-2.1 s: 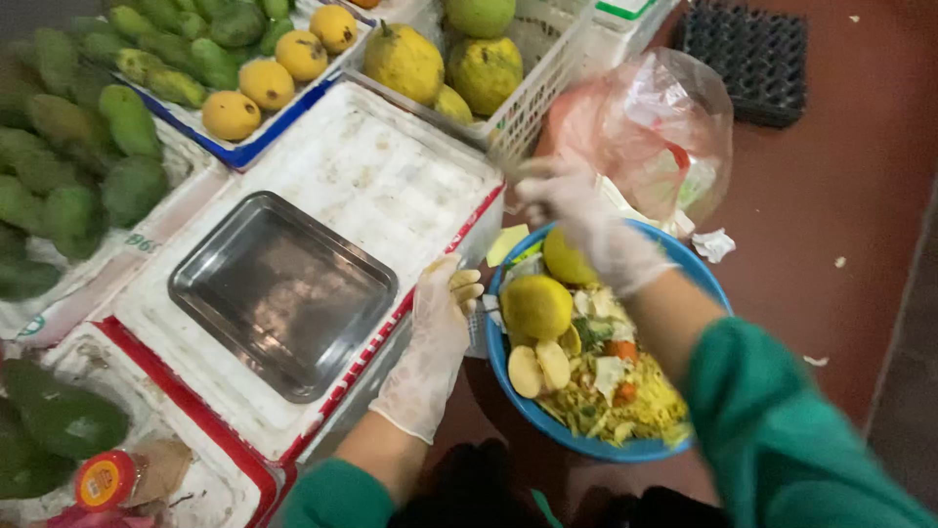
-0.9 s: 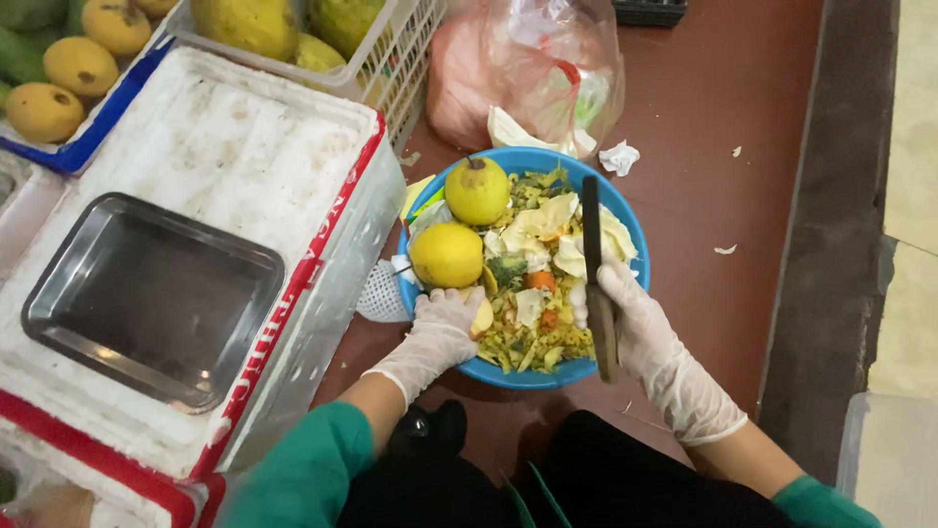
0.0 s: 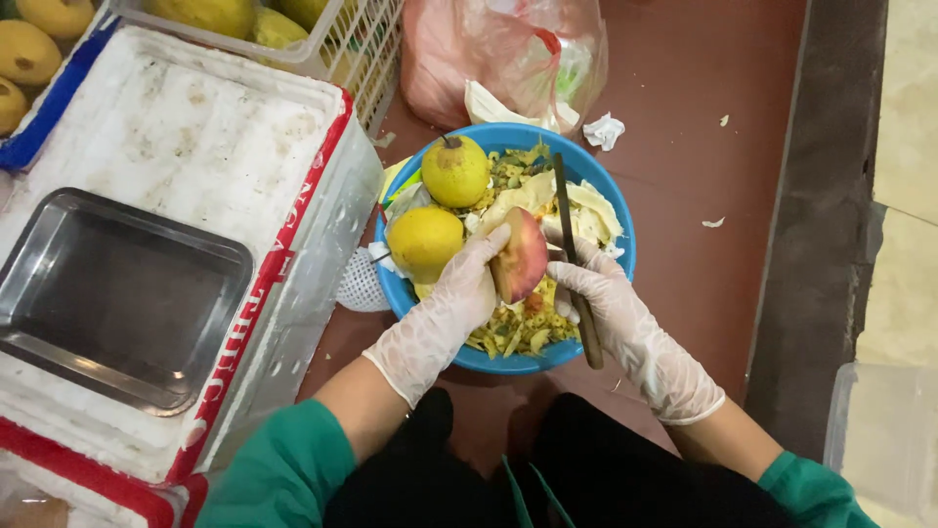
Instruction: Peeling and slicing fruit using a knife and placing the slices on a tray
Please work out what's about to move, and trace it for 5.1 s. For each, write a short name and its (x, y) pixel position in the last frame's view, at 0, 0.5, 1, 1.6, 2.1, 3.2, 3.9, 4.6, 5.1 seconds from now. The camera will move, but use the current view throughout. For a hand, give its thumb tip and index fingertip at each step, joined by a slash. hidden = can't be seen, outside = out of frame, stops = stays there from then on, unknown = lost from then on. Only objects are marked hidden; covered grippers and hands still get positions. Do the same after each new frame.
dark-bladed knife: (572, 264) (575, 269) (587, 265) (575, 240) (571, 238) (584, 223) (589, 234) (586, 238) (596, 246)
red-skinned apple half: (519, 255) (503, 234) (504, 228) (530, 191) (527, 197) (535, 204) (545, 211) (545, 215) (550, 218)
left hand: (514, 222)/(514, 217) (491, 219)/(484, 207) (489, 214)/(479, 205) (495, 155)/(520, 170) (493, 162)/(491, 168) (513, 158)/(538, 171) (558, 203)/(540, 162) (570, 248)/(558, 165) (561, 264)/(570, 169)
right hand: (544, 266)/(544, 230) (572, 285)/(569, 237) (584, 275)/(586, 233) (552, 246)/(570, 176) (551, 251)/(569, 197) (558, 229)/(568, 180) (575, 236)/(581, 186) (553, 246)/(562, 176) (578, 251)/(570, 188)

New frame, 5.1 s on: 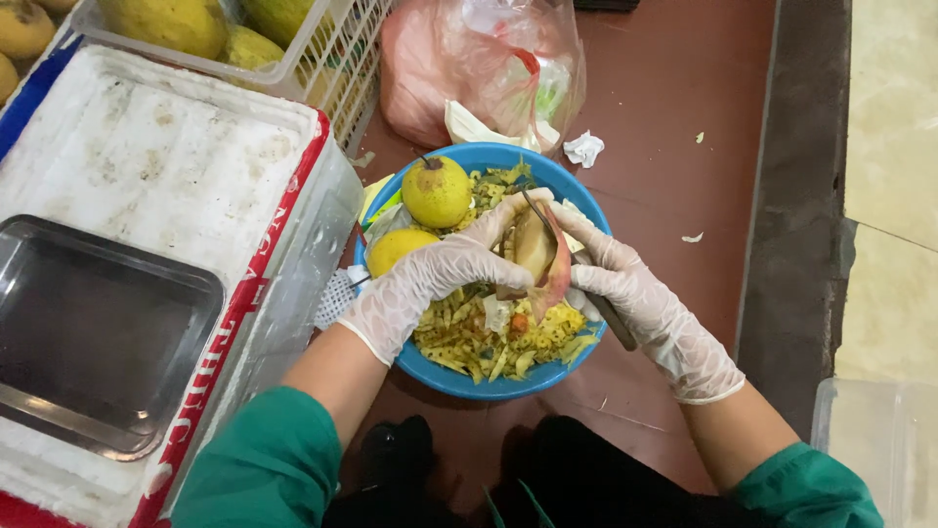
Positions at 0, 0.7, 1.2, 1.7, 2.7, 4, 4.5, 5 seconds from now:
dark-bladed knife: (577, 270) (577, 259) (579, 257) (586, 260) (564, 253) (566, 241) (574, 234) (588, 248)
red-skinned apple half: (531, 243) (531, 245) (531, 242) (532, 237) (520, 215) (521, 222) (527, 224) (538, 220)
left hand: (543, 289)/(550, 191) (544, 256)/(550, 209) (545, 283)/(544, 204) (528, 267)/(537, 176) (511, 198)/(515, 164) (514, 204)/(526, 174) (516, 211)/(519, 176) (519, 204)/(512, 158)
right hand: (560, 275)/(551, 211) (557, 275)/(567, 215) (567, 269)/(576, 209) (566, 268)/(569, 206) (535, 271)/(552, 187) (554, 261)/(567, 197) (560, 252)/(572, 196) (569, 242)/(575, 177)

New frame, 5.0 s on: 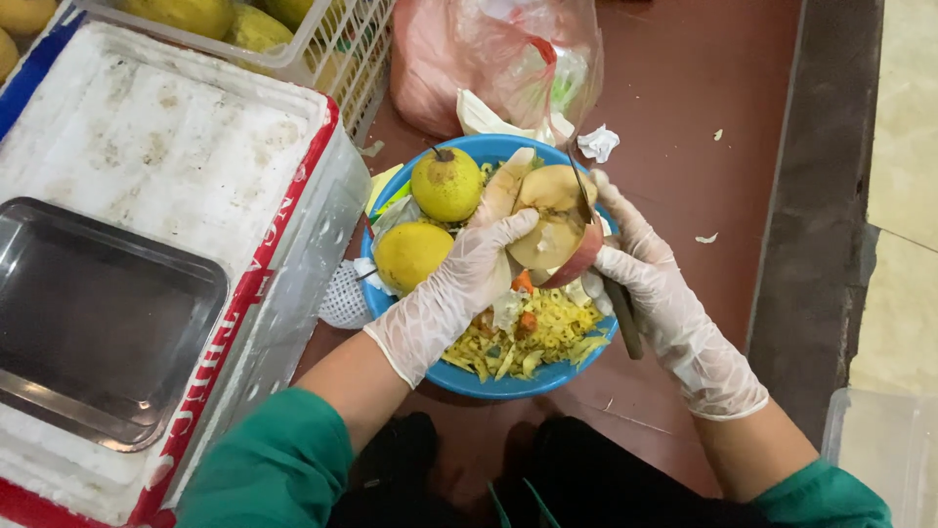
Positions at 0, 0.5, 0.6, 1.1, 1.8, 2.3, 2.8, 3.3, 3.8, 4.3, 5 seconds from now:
dark-bladed knife: (604, 252) (588, 256) (581, 255) (583, 257) (600, 269) (578, 267) (586, 261) (580, 268) (591, 266) (577, 267) (570, 269)
red-skinned apple half: (551, 220) (546, 230) (543, 233) (539, 234) (551, 245) (535, 248) (534, 241) stops
left hand: (532, 203)/(525, 154) (561, 241)/(565, 182) (558, 256)/(559, 196) (566, 272)/(553, 182) (546, 288)/(553, 191) (537, 263)/(560, 193) (536, 279)/(542, 163) (544, 290)/(551, 182) (550, 292)/(551, 183) (547, 281)/(548, 173) (539, 281)/(541, 165)
right hand: (584, 246)/(593, 178) (571, 268)/(581, 204) (561, 281)/(575, 206) (565, 270)/(572, 203) (586, 263)/(576, 203) (571, 281)/(577, 216) (574, 281)/(576, 210) (567, 290)/(575, 215) (573, 277)/(572, 215) (558, 283)/(559, 205) (542, 290)/(556, 208)

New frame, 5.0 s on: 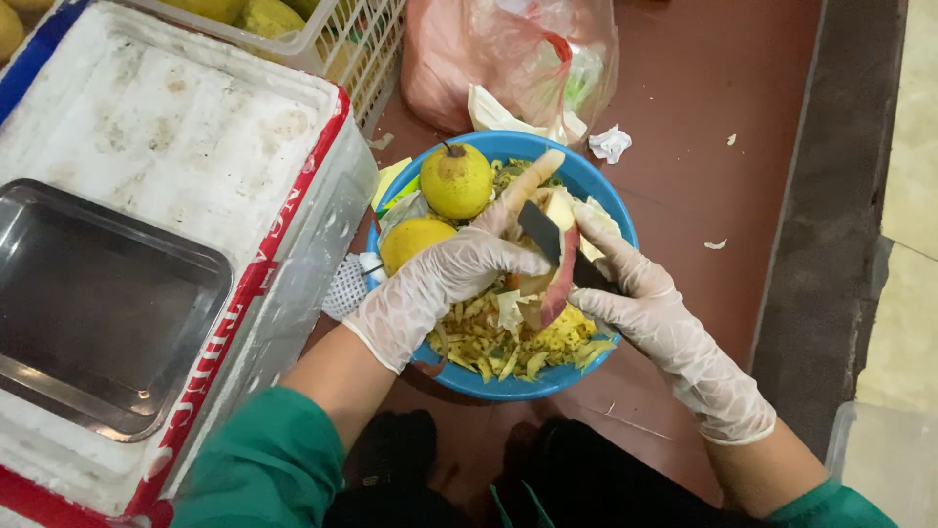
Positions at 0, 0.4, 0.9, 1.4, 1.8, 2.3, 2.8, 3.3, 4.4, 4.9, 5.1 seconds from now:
dark-bladed knife: (583, 273) (592, 263) (582, 271) (589, 268) (597, 269) (600, 267) (616, 261) (625, 250) (573, 272) (578, 271) (576, 265)
red-skinned apple half: (545, 239) (548, 246) (546, 243) (546, 238) (549, 238) (545, 235) (544, 236) (503, 220) (531, 234) stops
left hand: (552, 284)/(558, 165) (561, 274)/(554, 152) (557, 272)/(560, 199) (570, 282)/(568, 183) (552, 287)/(568, 194) (560, 288)/(586, 185) (542, 263)/(562, 189) (480, 180)/(510, 186) (512, 184)/(542, 194) (520, 186)/(541, 175) (515, 189)/(539, 172)
right hand: (554, 293)/(571, 209) (576, 280)/(583, 212) (564, 281)/(573, 210) (564, 275)/(576, 193) (579, 270)/(583, 203) (590, 268)/(586, 207) (618, 260)/(608, 206) (605, 262)/(632, 194) (530, 277)/(548, 206) (554, 277)/(566, 212) (550, 272)/(560, 209)

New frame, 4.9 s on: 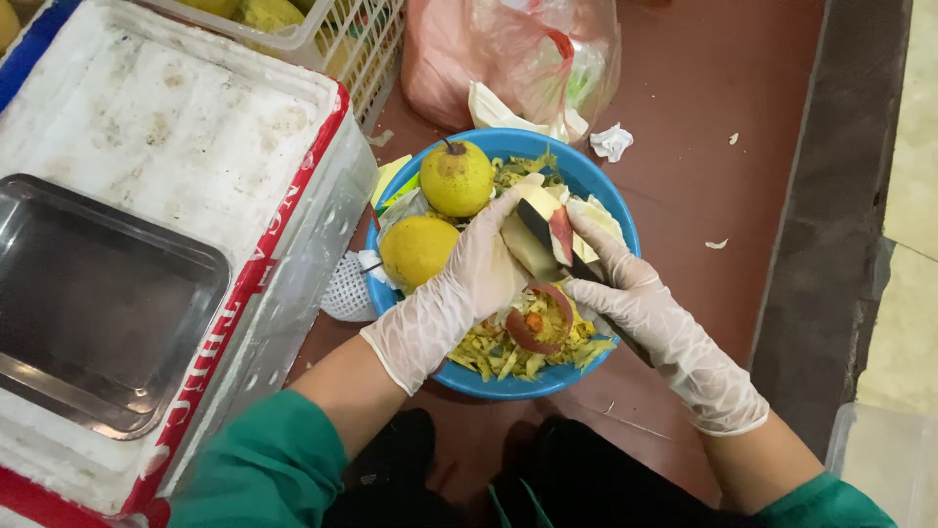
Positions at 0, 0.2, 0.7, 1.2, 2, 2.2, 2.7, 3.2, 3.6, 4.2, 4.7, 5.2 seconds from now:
dark-bladed knife: (579, 273) (577, 267) (583, 261) (591, 266) (597, 267) (602, 268) (558, 295) (559, 280) (564, 280) (572, 279) (569, 275) (578, 272)
red-skinned apple half: (535, 233) (534, 230) (531, 224) (531, 222) (536, 229) (533, 231) (511, 229) (517, 236) (523, 234) stops
left hand: (521, 187)/(542, 176) (516, 190)/(540, 173) (530, 194)/(542, 160) (527, 204)/(539, 159) (544, 201)/(546, 166) (536, 189)/(547, 173) (489, 189)/(510, 197) (501, 200)/(519, 202) (502, 197)/(524, 194) (508, 190)/(526, 196) (505, 188)/(529, 178) (506, 191)/(523, 185)
right hand: (554, 279)/(567, 213) (551, 274)/(561, 210) (564, 268)/(575, 200) (565, 262)/(570, 197) (592, 258)/(577, 247) (604, 258)/(579, 218) (543, 315)/(555, 231) (533, 293)/(548, 224) (539, 282)/(552, 222) (552, 289)/(562, 216) (537, 295)/(559, 209) (562, 277)/(567, 214)

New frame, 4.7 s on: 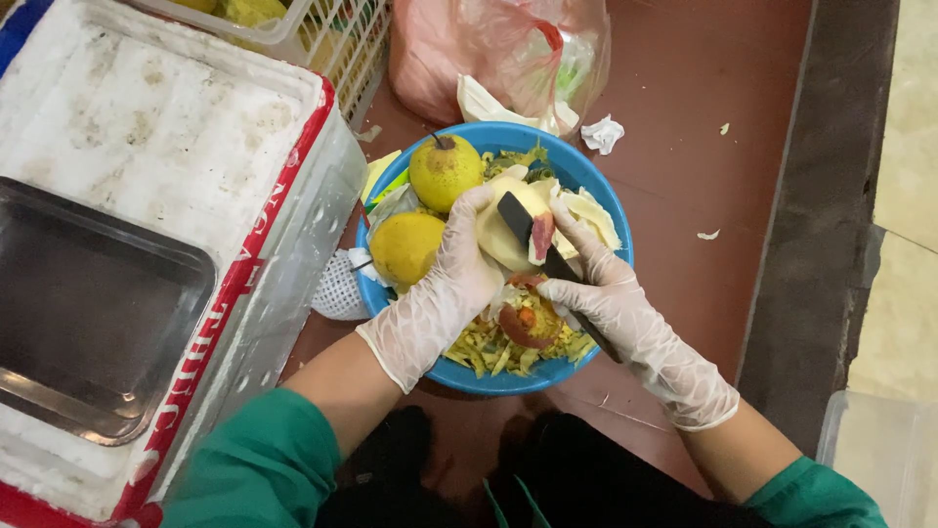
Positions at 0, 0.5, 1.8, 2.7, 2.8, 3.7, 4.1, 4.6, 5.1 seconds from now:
dark-bladed knife: (560, 270) (569, 266) (621, 257) (565, 298) (565, 295) (527, 315) (500, 319) (506, 336) (493, 332)
red-skinned apple half: (513, 224) (516, 229) (572, 230) (520, 249) (520, 248) (478, 279) (444, 301) (445, 319) (450, 314)
left hand: (494, 183)/(518, 172) (495, 186)/(513, 179) (560, 228)/(555, 204) (533, 172)/(560, 177) (552, 175)/(583, 190) (471, 217)/(500, 201) (431, 219)/(478, 259) (428, 240)/(469, 275) (420, 249)/(459, 269)
right hand: (528, 291)/(548, 203) (553, 272)/(557, 208) (584, 263)/(624, 190) (559, 319)/(549, 230) (556, 319)/(546, 234) (517, 340)/(493, 251) (496, 336)/(473, 261) (488, 342)/(464, 282) (478, 351)/(457, 283)

